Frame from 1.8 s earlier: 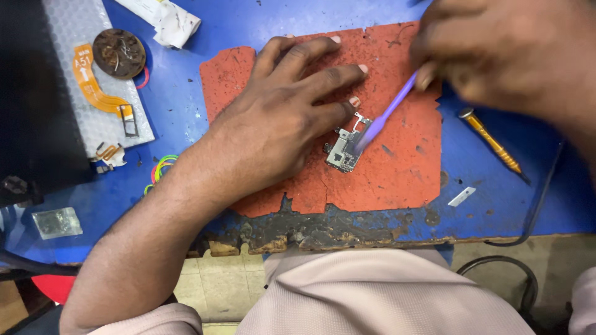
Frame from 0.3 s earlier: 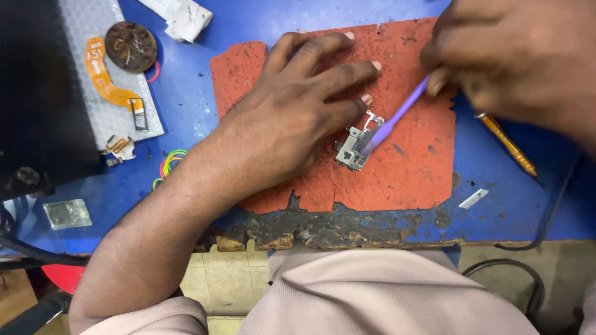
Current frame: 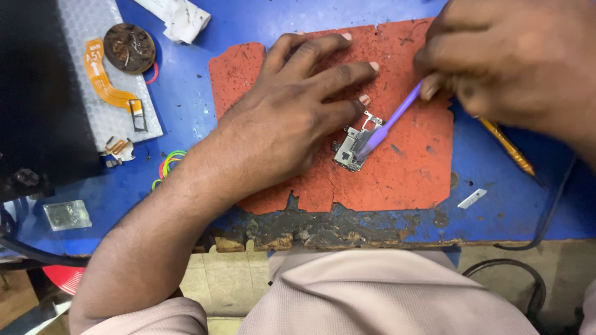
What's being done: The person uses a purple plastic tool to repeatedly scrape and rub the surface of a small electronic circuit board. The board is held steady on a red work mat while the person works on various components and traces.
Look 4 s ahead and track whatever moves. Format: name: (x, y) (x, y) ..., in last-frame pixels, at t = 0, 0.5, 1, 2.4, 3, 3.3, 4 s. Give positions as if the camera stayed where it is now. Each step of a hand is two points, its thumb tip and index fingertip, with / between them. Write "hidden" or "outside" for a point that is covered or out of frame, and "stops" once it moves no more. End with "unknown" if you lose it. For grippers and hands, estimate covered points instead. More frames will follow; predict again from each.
purple plastic brush: (398, 114) (413, 96) (420, 83) (376, 122) (386, 97) (385, 100) (380, 106)
left hand: (332, 125)/(353, 112) (336, 125)/(356, 111) (334, 124)/(353, 112) (333, 127)/(354, 114) (339, 125)/(362, 100) (337, 124)/(355, 105) (334, 127)/(356, 109)
right hand: (446, 76)/(439, 64) (474, 42)/(444, 44) (466, 28)/(444, 35) (426, 90)/(410, 79) (414, 84)/(400, 77) (436, 58)/(412, 61) (412, 72)/(409, 69)

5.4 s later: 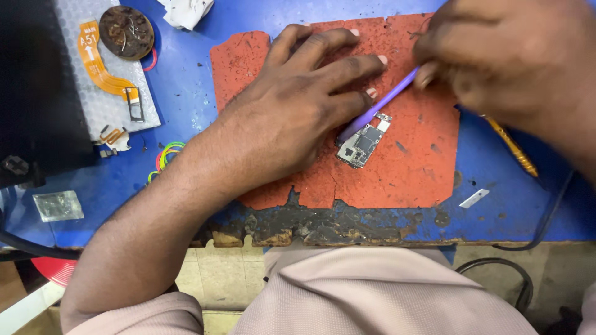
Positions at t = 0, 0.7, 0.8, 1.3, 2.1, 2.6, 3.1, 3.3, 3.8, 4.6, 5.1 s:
purple plastic brush: (382, 103) (378, 113) (367, 130) (393, 94) (373, 130) (375, 125) (382, 103) (364, 131) (389, 98) (368, 127) (368, 127)
left hand: (345, 124)/(373, 94) (337, 120)/(362, 102) (335, 121)/(362, 103) (339, 119)/(367, 99) (341, 123)/(355, 112) (341, 123)/(356, 110) (339, 122)/(365, 99) (340, 123)/(364, 100) (338, 121)/(364, 99) (339, 122)/(362, 102) (336, 120)/(367, 98)
right hand: (429, 71)/(423, 59) (441, 82)/(424, 70) (434, 94)/(411, 84) (425, 57)/(426, 47) (444, 101)/(413, 82) (432, 89)/(410, 81) (433, 69)/(419, 63) (428, 97)/(405, 85) (427, 55)/(420, 56) (429, 97)/(410, 80) (432, 93)/(409, 79)

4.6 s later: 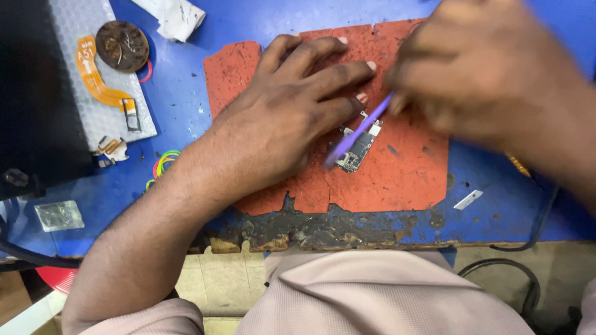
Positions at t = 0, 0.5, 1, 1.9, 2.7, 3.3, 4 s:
purple plastic brush: (360, 130) (361, 130) (376, 104) (359, 135) (389, 100) (365, 137) (387, 126)
left hand: (331, 126)/(354, 106) (329, 124)/(359, 102) (329, 127)/(355, 102) (329, 126)/(354, 106) (338, 122)/(353, 104) (335, 128)/(351, 111) (331, 127)/(345, 116)
right hand: (421, 99)/(401, 83) (423, 96)/(400, 82) (416, 70)/(411, 57) (424, 97)/(404, 85) (432, 65)/(402, 56) (428, 106)/(398, 93) (452, 78)/(425, 78)

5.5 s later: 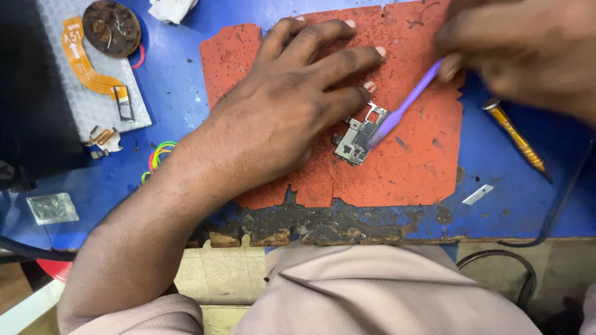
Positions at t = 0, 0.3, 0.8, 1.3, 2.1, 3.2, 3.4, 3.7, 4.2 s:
purple plastic brush: (409, 101) (393, 122) (392, 97) (366, 137) (381, 107) (390, 94) (361, 135) (378, 110) (380, 111)
left hand: (335, 119)/(355, 103) (333, 123)/(351, 109) (332, 120)/(359, 99) (333, 118)/(359, 99) (335, 115)/(364, 97) (334, 116)/(363, 98) (337, 114)/(367, 93) (334, 116)/(364, 95) (337, 114)/(370, 94)
right hand: (451, 53)/(426, 53) (452, 75)/(432, 71) (436, 67)/(422, 57) (437, 109)/(408, 93) (442, 69)/(427, 58) (443, 58)/(437, 47) (421, 102)/(407, 97) (458, 90)/(428, 71) (445, 75)/(426, 68)

